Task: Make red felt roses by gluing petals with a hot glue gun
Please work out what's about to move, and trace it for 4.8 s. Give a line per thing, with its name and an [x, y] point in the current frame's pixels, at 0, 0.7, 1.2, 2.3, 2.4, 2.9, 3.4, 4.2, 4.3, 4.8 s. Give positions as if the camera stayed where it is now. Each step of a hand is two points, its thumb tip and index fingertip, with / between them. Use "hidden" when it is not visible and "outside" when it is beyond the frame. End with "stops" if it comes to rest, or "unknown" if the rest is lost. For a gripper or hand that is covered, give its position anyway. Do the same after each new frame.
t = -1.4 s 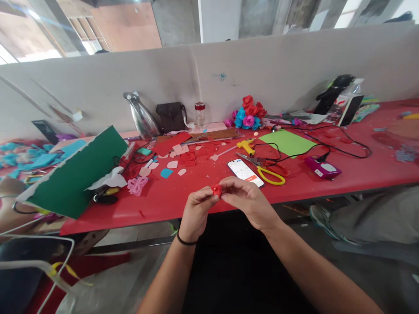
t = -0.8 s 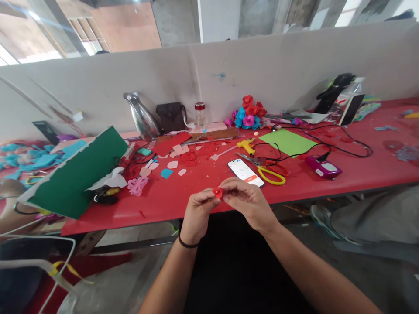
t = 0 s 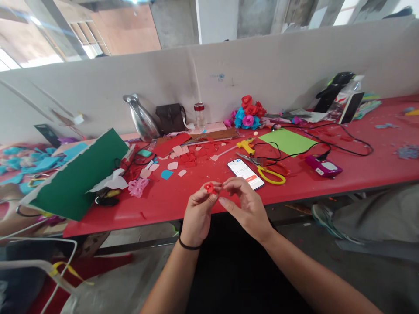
small red felt rose: [209, 188] [211, 186] [210, 190] [205, 192] [205, 193] [213, 200] [217, 203] [218, 203] [219, 203] [215, 201]
left hand: [220, 195]/[217, 192] [216, 193]/[214, 192] [215, 195]/[213, 198] [213, 195]/[216, 199] [212, 196]/[214, 202] [215, 202]/[219, 208] [220, 205]/[222, 211] [221, 206]/[223, 211] [221, 205]/[224, 211] [220, 203]/[223, 206]
right hand: [221, 199]/[222, 189] [215, 201]/[215, 201] [215, 203]/[216, 204] [221, 199]/[219, 198] [221, 199]/[219, 198] [218, 195]/[215, 203] [219, 197]/[220, 205] [223, 193]/[227, 204] stops

